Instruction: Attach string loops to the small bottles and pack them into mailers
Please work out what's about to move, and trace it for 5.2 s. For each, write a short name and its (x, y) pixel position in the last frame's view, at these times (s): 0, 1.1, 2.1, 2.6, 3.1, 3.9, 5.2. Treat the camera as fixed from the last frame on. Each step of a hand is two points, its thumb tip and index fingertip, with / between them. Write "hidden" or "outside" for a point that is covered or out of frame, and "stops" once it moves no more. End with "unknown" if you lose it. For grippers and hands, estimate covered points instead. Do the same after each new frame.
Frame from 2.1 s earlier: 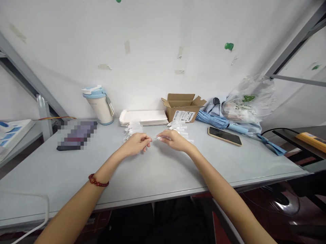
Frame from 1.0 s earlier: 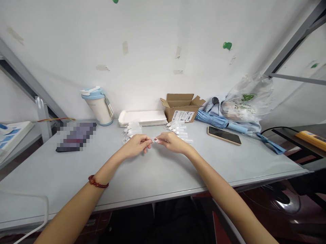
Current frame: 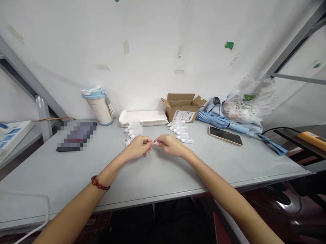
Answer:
small clear bottle with white cap: (158, 142) (155, 135) (155, 138) (154, 137) (134, 131) (135, 133) hidden
small clear bottle with white cap: (182, 136) (182, 136) (182, 136) (182, 136) (182, 134) (181, 133) (168, 134)
left hand: (154, 143)/(152, 148) (148, 135)/(146, 139) (149, 138)/(147, 142) (148, 138)/(146, 141) (128, 131)/(126, 134) (129, 134)/(127, 136) (148, 135)/(146, 136)
right hand: (157, 144)/(156, 147) (158, 136)/(158, 140) (158, 138)/(161, 144) (156, 138)/(158, 145) (178, 129)/(174, 127) (181, 133)/(177, 134) (165, 134)/(162, 133)

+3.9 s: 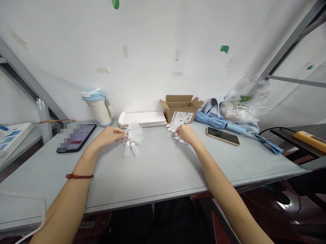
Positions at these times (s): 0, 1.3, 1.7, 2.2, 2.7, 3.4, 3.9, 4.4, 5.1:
small clear bottle with white cap: (179, 134) (166, 135) (161, 145) (154, 151) (149, 153) (155, 142) (162, 138) (159, 140) (158, 141)
left hand: (129, 135)/(126, 137) (147, 135)/(145, 137) (152, 141)/(151, 144) (150, 139)/(149, 142) (154, 142)/(153, 145) (147, 134)/(146, 137) (149, 141)/(148, 143) (151, 140)/(150, 141) (151, 140)/(149, 139)
right hand: (180, 134)/(176, 134) (164, 135)/(161, 134) (158, 141)/(156, 140) (155, 148)/(152, 146) (150, 146)/(154, 144) (154, 144)/(150, 139) (158, 135)/(158, 140) (156, 137)/(159, 145) (155, 138)/(158, 147)

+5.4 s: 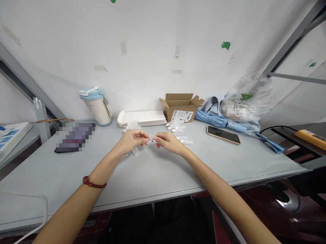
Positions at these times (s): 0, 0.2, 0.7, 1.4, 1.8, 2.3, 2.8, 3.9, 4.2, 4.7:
left hand: (150, 140)/(149, 139) (150, 140)/(149, 139) (153, 141)/(149, 140) (148, 135)/(146, 132) (149, 135)/(147, 138) (150, 136)/(148, 141) (151, 137)/(149, 142) (150, 140)/(148, 144) (151, 141)/(148, 145) (148, 139)/(146, 142)
right hand: (154, 138)/(157, 147) (154, 138)/(157, 147) (152, 140)/(153, 143) (153, 139)/(152, 138) (154, 139)/(153, 139) (154, 140)/(153, 141) (154, 141)/(154, 141) (153, 143)/(152, 144) stops

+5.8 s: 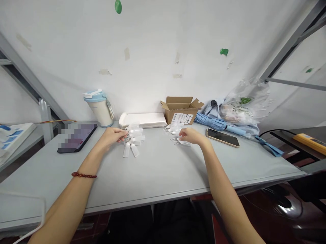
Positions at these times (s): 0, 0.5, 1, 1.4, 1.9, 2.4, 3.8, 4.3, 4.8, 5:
small clear bottle with white cap: hidden (181, 140) (169, 137) (159, 144) (164, 138) (164, 138) (160, 144) stops
left hand: (130, 133)/(128, 135) (127, 130)/(126, 132) (145, 133)/(144, 135) (153, 142)/(151, 147) (150, 143)/(151, 143) (150, 143)/(149, 144) (152, 144)/(151, 146) stops
right hand: (180, 139)/(180, 137) (181, 141)/(179, 141) (167, 138)/(166, 138) (157, 146)/(158, 146) (161, 141)/(161, 140) (161, 141)/(161, 140) (157, 147)/(158, 146) stops

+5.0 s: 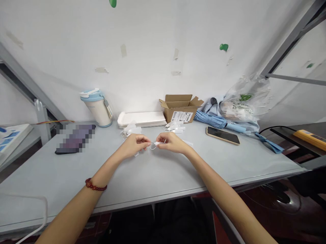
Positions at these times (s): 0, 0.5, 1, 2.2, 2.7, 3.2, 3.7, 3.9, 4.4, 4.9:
small clear bottle with white cap: (160, 144) (160, 146) (159, 147) (156, 137) (156, 138) (156, 138) (157, 135) stops
left hand: (152, 144)/(151, 146) (151, 147)/(152, 150) (153, 151)/(154, 153) (150, 138)/(148, 144) (150, 140)/(148, 145) (150, 140)/(149, 146) (149, 136)/(148, 142) stops
right hand: (158, 145)/(158, 145) (157, 148)/(156, 148) (157, 150)/(156, 151) (158, 138)/(156, 137) (158, 138)/(156, 138) (157, 139)/(155, 139) (159, 137)/(155, 135) stops

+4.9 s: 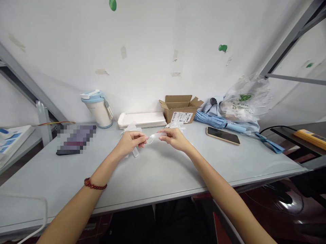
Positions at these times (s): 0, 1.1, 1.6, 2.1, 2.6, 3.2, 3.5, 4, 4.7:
small clear bottle with white cap: (157, 136) (136, 135) (137, 136) hidden hidden hidden hidden hidden hidden
small clear bottle with white cap: hidden hidden (181, 141) (184, 144) (164, 150) (164, 144) (164, 142) (162, 145) (161, 146)
left hand: (149, 137)/(147, 141) (130, 133)/(129, 137) (127, 130)/(129, 132) (134, 129)/(135, 131) (156, 147)/(157, 143) (152, 141)/(151, 146) (153, 143)/(151, 149) (153, 139)/(152, 145) (154, 141)/(153, 148)
right hand: (159, 137)/(156, 136) (170, 136)/(174, 139) (177, 144)/(180, 139) (179, 146)/(181, 143) (160, 148)/(161, 151) (161, 141)/(163, 146) (162, 140)/(165, 145) (160, 143)/(162, 148) (158, 144)/(162, 149)

